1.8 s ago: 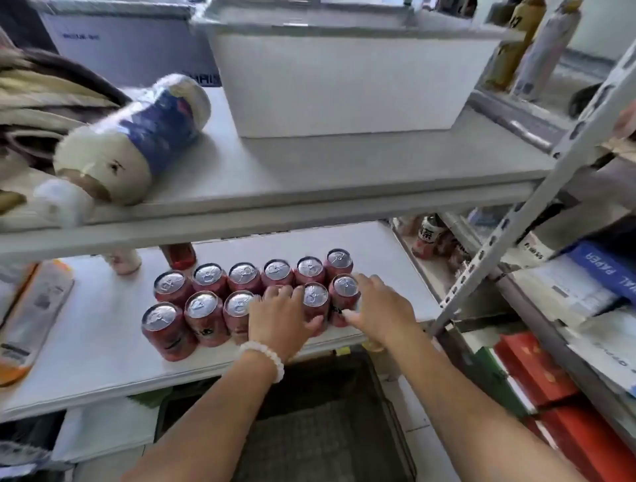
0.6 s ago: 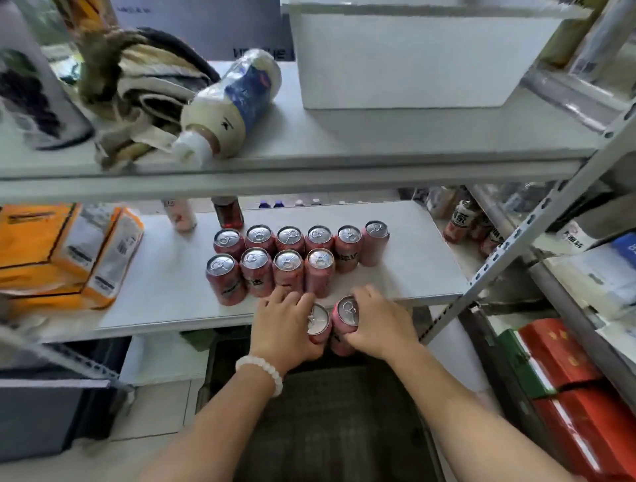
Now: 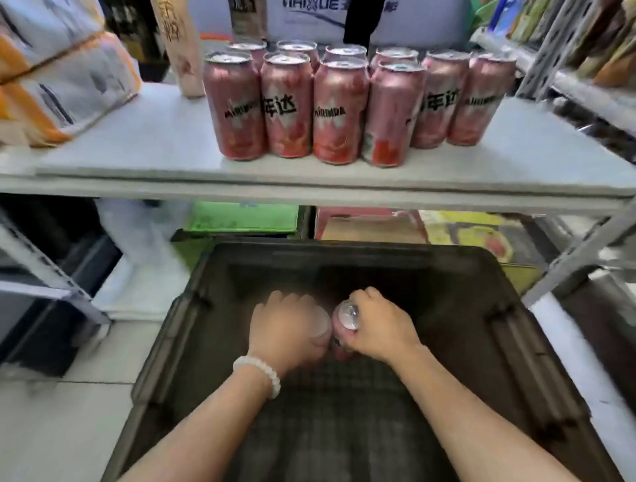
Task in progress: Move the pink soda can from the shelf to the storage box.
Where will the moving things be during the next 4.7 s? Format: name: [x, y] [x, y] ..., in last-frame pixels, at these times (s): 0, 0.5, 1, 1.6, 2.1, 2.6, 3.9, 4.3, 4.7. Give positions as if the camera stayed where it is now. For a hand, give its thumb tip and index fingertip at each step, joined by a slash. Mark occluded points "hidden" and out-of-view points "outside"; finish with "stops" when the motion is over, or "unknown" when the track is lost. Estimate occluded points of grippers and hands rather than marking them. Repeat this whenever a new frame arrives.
pink soda can: [318, 328] [301, 335] [300, 325] [295, 328] stops
pink soda can: [345, 326] [323, 336] [324, 325] stops
pink soda can: [340, 110] [340, 110] [340, 110] [340, 110] [340, 121] [378, 181] [360, 331] stops
pink soda can: [392, 113] [392, 113] [392, 113] [392, 113] [385, 126] [434, 177] [386, 330] stops
left hand: [330, 334]/[312, 309] [306, 347]/[293, 322] [315, 323]/[297, 293] [363, 109]/[335, 101] [370, 92]/[355, 51] [418, 183]/[405, 109] [364, 345]/[360, 311] [368, 316]/[357, 302] [327, 239]/[310, 226]
right hand: [333, 322]/[348, 300] [318, 348]/[327, 315] [319, 332]/[331, 297] [375, 124]/[378, 107] [385, 97]/[402, 59] [446, 170]/[462, 113] [380, 340]/[386, 311] [387, 320]/[395, 301] [349, 245]/[361, 229]

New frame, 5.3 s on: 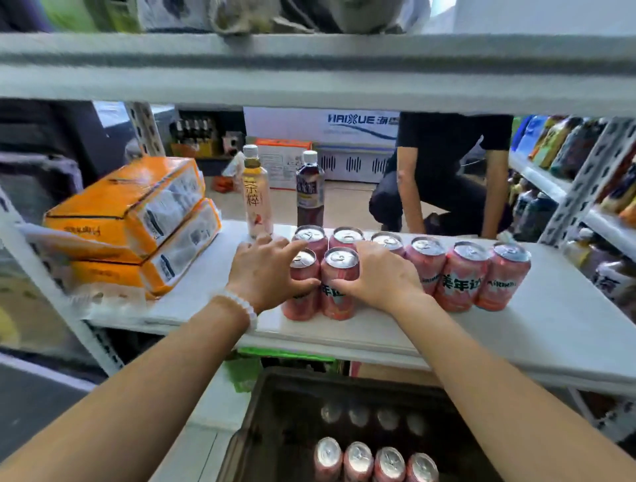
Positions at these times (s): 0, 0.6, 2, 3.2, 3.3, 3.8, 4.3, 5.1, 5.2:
pink soda can: [301, 284] [324, 327] outside stops
pink soda can: [339, 283] [375, 316] outside stops
pink soda can: [309, 241] [309, 241] hidden [314, 253] [313, 254] [310, 260] [324, 329] outside outside
pink soda can: [347, 240] [347, 240] hidden [345, 256] [345, 257] [342, 260] [372, 328] outside outside
left hand: [318, 282]/[306, 244] [344, 339]/[337, 290] outside [330, 255]/[315, 226] [330, 254]/[314, 220] [325, 258]/[308, 230] [350, 336]/[330, 285] outside outside/[400, 480]
right hand: [328, 278]/[355, 251] [361, 327]/[387, 290] outside [337, 253]/[348, 229] [333, 248]/[343, 220] [338, 256]/[347, 240] [366, 339]/[382, 305] outside outside

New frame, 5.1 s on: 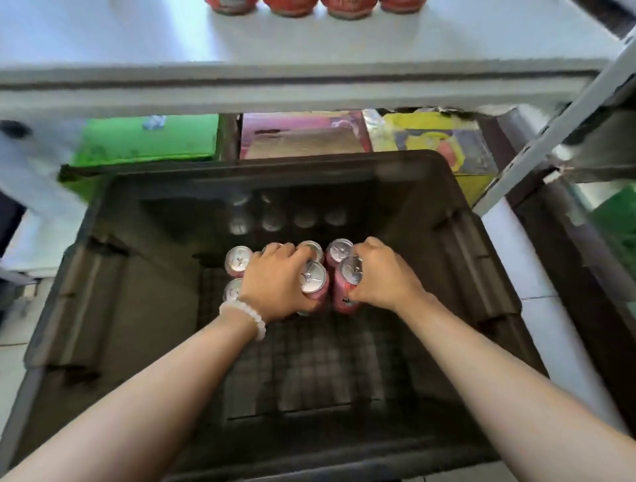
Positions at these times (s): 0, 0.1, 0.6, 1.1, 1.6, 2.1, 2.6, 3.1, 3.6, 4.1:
pink soda can: [233, 5] [233, 5] [233, 5] [233, 5] [233, 5] outside outside [199, 269] [238, 330] [262, 332]
pink soda can: [290, 6] [290, 6] [290, 6] [290, 6] [290, 6] outside [280, 9] [283, 248] [284, 327] [283, 328]
left hand: [327, 299]/[310, 258] [325, 299]/[309, 262] [323, 300]/[314, 261] [275, 199]/[268, 175] outside outside outside [201, 301]/[193, 224] [239, 342]/[229, 298] [253, 367]/[248, 321]
right hand: [345, 291]/[350, 260] [342, 293]/[348, 262] [335, 302]/[341, 266] [316, 195]/[321, 178] outside outside outside [239, 273]/[248, 193] [274, 338]/[274, 297] [268, 344]/[277, 301]

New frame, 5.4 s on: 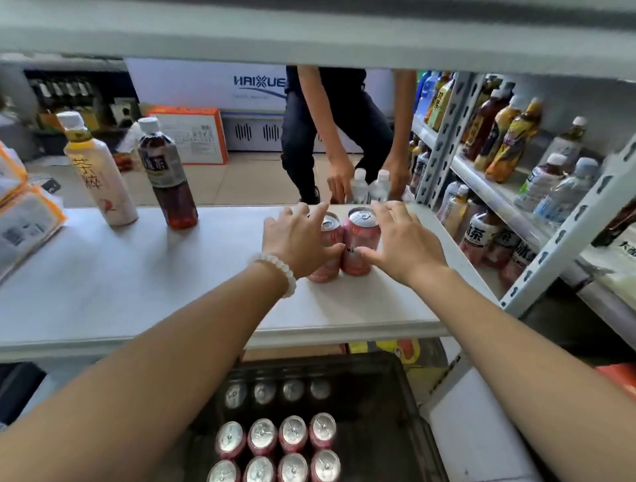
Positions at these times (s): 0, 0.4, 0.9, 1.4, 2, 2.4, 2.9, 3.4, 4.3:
pink soda can: [326, 247] [323, 252] [331, 360] outside outside outside outside stops
pink soda can: [360, 241] [360, 244] [377, 317] [365, 476] outside outside outside stops
left hand: [342, 243]/[323, 202] [338, 256]/[318, 221] [355, 376]/[339, 307] outside/[313, 468] outside/[305, 475] outside/[301, 476] outside outside [146, 465]/[140, 441]
right hand: [358, 244]/[373, 200] [359, 249]/[364, 219] [371, 353]/[383, 280] outside/[364, 457] outside/[337, 481] outside outside/[285, 470] outside [384, 469]/[398, 447]

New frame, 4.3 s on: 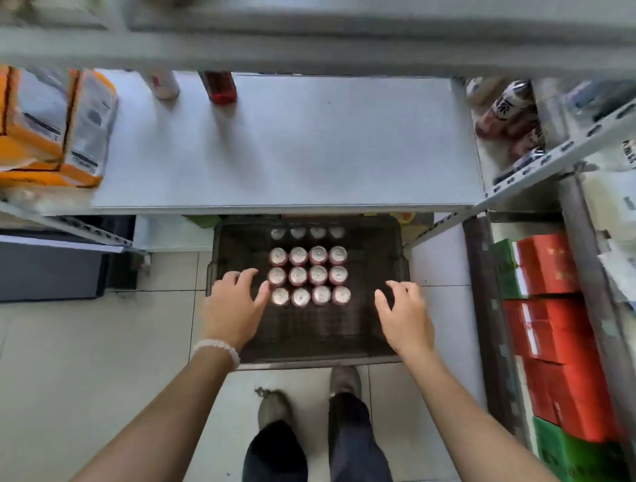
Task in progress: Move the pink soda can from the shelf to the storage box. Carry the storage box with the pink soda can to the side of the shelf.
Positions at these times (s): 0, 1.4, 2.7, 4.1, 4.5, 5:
pink soda can: [278, 257] [257, 287] outside hidden hidden hidden
pink soda can: [298, 256] [281, 286] outside hidden hidden hidden
pink soda can: [318, 255] [305, 281] outside hidden hidden hidden
pink soda can: [338, 255] [329, 280] outside hidden hidden hidden
pink soda can: [277, 276] [257, 312] outside outside hidden hidden
pink soda can: [297, 276] [282, 311] outside outside hidden hidden
pink soda can: [318, 275] [307, 307] outside outside hidden hidden
pink soda can: [338, 275] [331, 305] outside hidden hidden hidden
pink soda can: [280, 297] [261, 339] outside outside outside hidden
pink soda can: [301, 297] [287, 336] outside outside outside hidden
pink soda can: [321, 295] [313, 332] outside outside hidden hidden
pink soda can: [341, 295] [339, 330] outside outside outside hidden
dark translucent storage box: [308, 290] [298, 334] outside hidden hidden hidden
left hand: [265, 281]/[254, 269] [177, 306]/[153, 300] unknown
right hand: [380, 289]/[389, 279] [400, 289]/[418, 271] outside unknown

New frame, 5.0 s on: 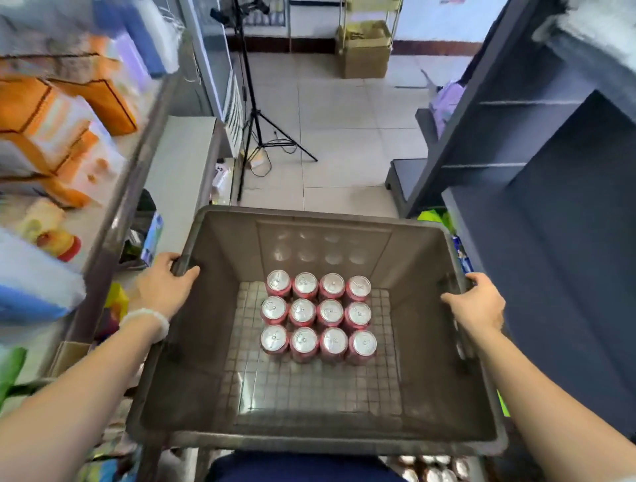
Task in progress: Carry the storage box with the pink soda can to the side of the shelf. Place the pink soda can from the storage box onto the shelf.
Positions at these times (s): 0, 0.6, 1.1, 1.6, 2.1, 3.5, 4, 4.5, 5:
pink soda can: [279, 283] [320, 173] [399, 169] [412, 202] [395, 230] stops
pink soda can: [305, 286] [335, 180] [408, 178] [416, 212] [397, 240] stops
pink soda can: [332, 286] [352, 188] [419, 192] [420, 225] [399, 252] [405, 255] stops
pink soda can: [358, 289] [368, 198] [428, 208] [424, 241] [401, 266] [409, 268] stops
pink soda can: [274, 311] [307, 185] [384, 172] [399, 201] [383, 229] stops
pink soda can: [302, 313] [323, 194] [392, 185] [401, 214] [384, 240] [388, 244] stops
pink soda can: [330, 313] [340, 201] [403, 198] [405, 227] [386, 252] [392, 256] stops
pink soda can: [358, 316] [357, 211] [413, 211] [409, 240] [387, 264] [395, 269] [395, 269] [395, 269] hidden
pink soda can: [275, 342] [297, 202] [369, 180] [384, 205] [371, 231] [374, 237] stops
pink soda can: [304, 344] [313, 209] [379, 192] [388, 216] [372, 242] [376, 247] stops
pink soda can: [334, 344] [331, 220] [388, 208] [390, 231] [373, 255] [380, 261] stops
pink soda can: [362, 347] [349, 225] [398, 218] [395, 241] [375, 265] [382, 270] stops
dark translucent storage box: [318, 333] [324, 191] [389, 178] [396, 206] [380, 236] [386, 240] stops
left hand: [198, 265]/[178, 258] [282, 115]/[275, 110] [381, 114]/[378, 109] [405, 155]/[405, 151] [392, 190]/[391, 186] [387, 191]/[389, 188] [370, 198]/[368, 198] [374, 196]/[372, 195] [381, 218]/[377, 215]
right hand: [440, 293]/[465, 275] [419, 204]/[443, 203] [460, 213]/[480, 223] [438, 247]/[443, 258] [404, 277]/[413, 288] [400, 222]/[406, 230] [391, 217]/[395, 225] [398, 209]/[400, 216] [400, 228]/[400, 231]

